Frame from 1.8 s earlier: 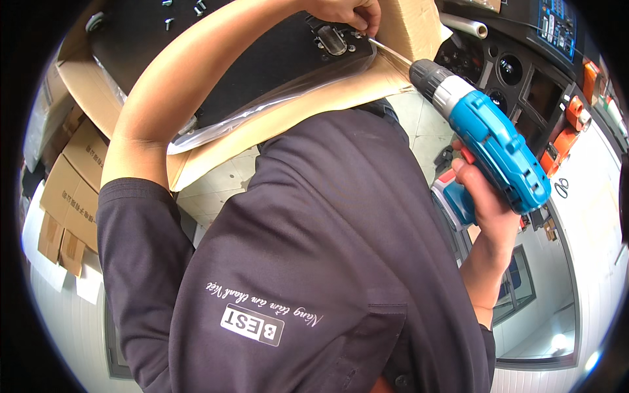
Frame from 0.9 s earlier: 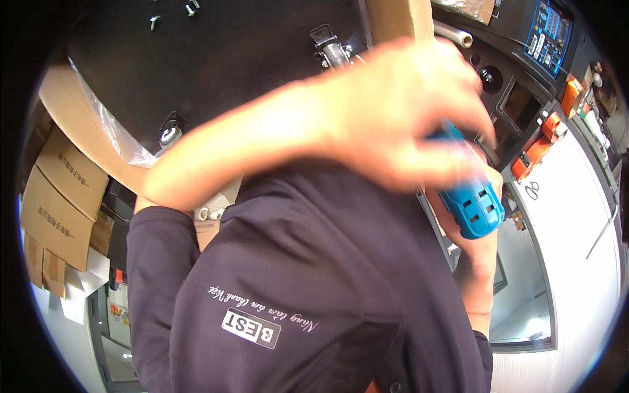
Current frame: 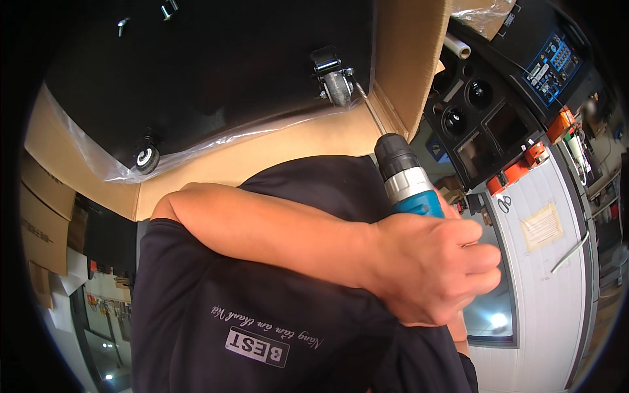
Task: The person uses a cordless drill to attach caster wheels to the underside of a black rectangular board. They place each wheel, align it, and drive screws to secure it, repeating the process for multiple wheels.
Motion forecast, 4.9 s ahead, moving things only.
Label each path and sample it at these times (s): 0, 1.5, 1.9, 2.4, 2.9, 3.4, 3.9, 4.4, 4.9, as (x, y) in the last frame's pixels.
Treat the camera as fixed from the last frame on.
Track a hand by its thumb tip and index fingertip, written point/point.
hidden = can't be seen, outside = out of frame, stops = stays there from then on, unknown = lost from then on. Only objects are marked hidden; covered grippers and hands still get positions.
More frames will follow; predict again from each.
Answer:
blue cordless drill: (413, 195) (422, 234) (422, 238) (392, 238) (392, 230) (390, 185) (404, 177) (413, 184) (380, 167)
silver screw: hidden (287, 55) (292, 59) (319, 60) (309, 99) (306, 91) (309, 83) (313, 78) (294, 92)
left hand: (434, 300)/(445, 279) (281, 81)/(286, 67) (285, 81)/(293, 68) (309, 78)/(298, 69) (296, 75)/(287, 63) (415, 317)/(414, 306) (417, 311)/(415, 295) (416, 320)/(422, 293) (429, 310)/(430, 282)
right hand: (414, 218)/(415, 177) (399, 242)/(411, 220) (401, 246)/(412, 220) (394, 246)/(403, 200) (391, 241)/(394, 185) (409, 236)/(414, 184) (418, 230)/(418, 184) (425, 218)/(418, 178) (415, 224)/(402, 161)

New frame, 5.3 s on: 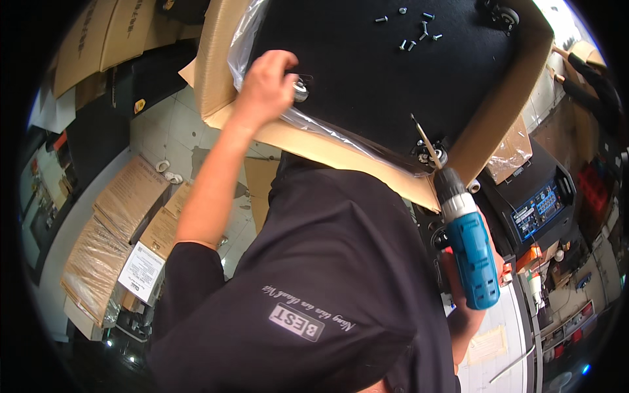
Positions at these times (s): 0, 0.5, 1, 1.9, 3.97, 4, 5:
blue cordless drill: (469, 246) (361, 214) (331, 213) (321, 214) (344, 214) (348, 216) (382, 208)
swivel caster wheel: (298, 89) (303, 87) (303, 87) (293, 79) (272, 89) stops
handful of silver screws: (408, 44) (408, 44) (408, 44) (408, 44) (408, 44) (408, 44) (381, 26)
left hand: (294, 76)/(291, 61) (260, 113)/(257, 105) (257, 106)/(251, 100) (286, 86)/(306, 70) (354, 42)/(363, 24) (370, 34)/(375, 19) (383, 24)/(384, 18)
right hand: (449, 248)/(473, 208) (340, 215)/(380, 185) (312, 215)/(354, 191) (317, 220)/(348, 195) (338, 222)/(372, 197) (345, 224)/(376, 197) (378, 214)/(413, 188)

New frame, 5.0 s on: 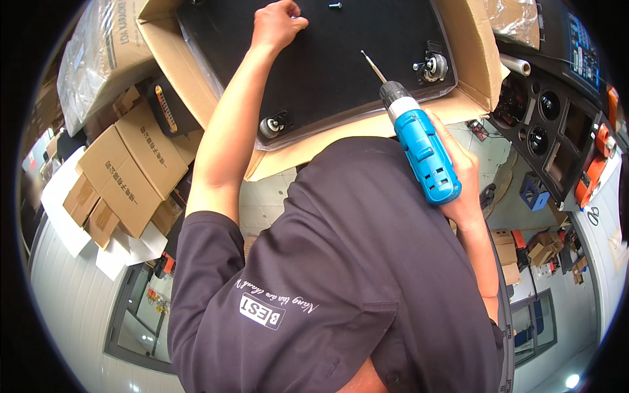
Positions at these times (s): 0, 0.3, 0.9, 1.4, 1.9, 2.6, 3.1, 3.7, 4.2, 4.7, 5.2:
blue cordless drill: (421, 145) (418, 151) (402, 189) (382, 219) (370, 220) (339, 195) (331, 181) (327, 161) (296, 148) (340, 134) (316, 131)
handful of silver screws: (296, 18) (243, 41) (279, 124) (305, 127) (307, 128) (313, 128) (296, 137) (273, 151) hidden hidden hidden
left hand: (302, 12)/(298, 8) (237, 40)/(239, 34) (275, 117)/(286, 111) (300, 115)/(313, 116) (306, 115)/(318, 117) (317, 118)/(323, 115) (314, 122)/(318, 118) (280, 141)/(290, 140) (286, 261)/(270, 203) (315, 230)/(307, 185) (289, 221)/(274, 175)
right hand: (424, 154)/(430, 107) (419, 160)/(423, 112) (396, 193)/(391, 148) (385, 217)/(376, 184) (372, 223)/(363, 187) (342, 212)/(328, 167) (329, 203)/(329, 189) (329, 193)/(330, 172) (344, 219)/(352, 164) (422, 188)/(433, 135) (373, 166)/(392, 123)

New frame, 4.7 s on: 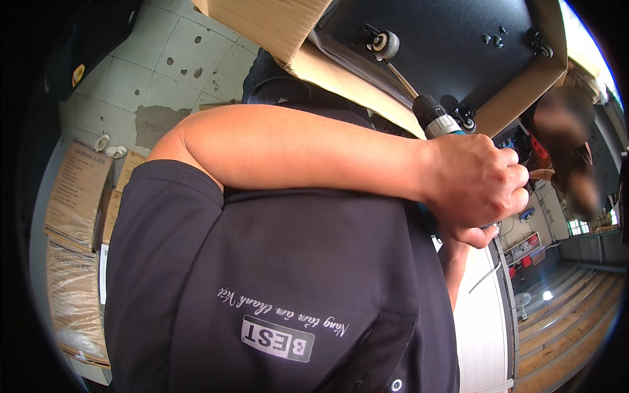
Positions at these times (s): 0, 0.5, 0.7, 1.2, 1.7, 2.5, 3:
blue cordless drill: (444, 130) (449, 119) (487, 145) (469, 152) (465, 154) (463, 148) (458, 151)
left hand: (487, 224)/(496, 192) (503, 219)/(508, 181) (481, 36)/(478, 39) (371, 36)/(374, 30) (373, 39)/(374, 31) (368, 32)/(375, 24) (368, 35)/(367, 44)
right hand: (483, 208)/(481, 179) (481, 186)/(483, 163) (457, 159)/(466, 149) (441, 164)/(461, 132) (440, 176)/(450, 165) (440, 168)/(450, 157) (442, 163)/(445, 151)

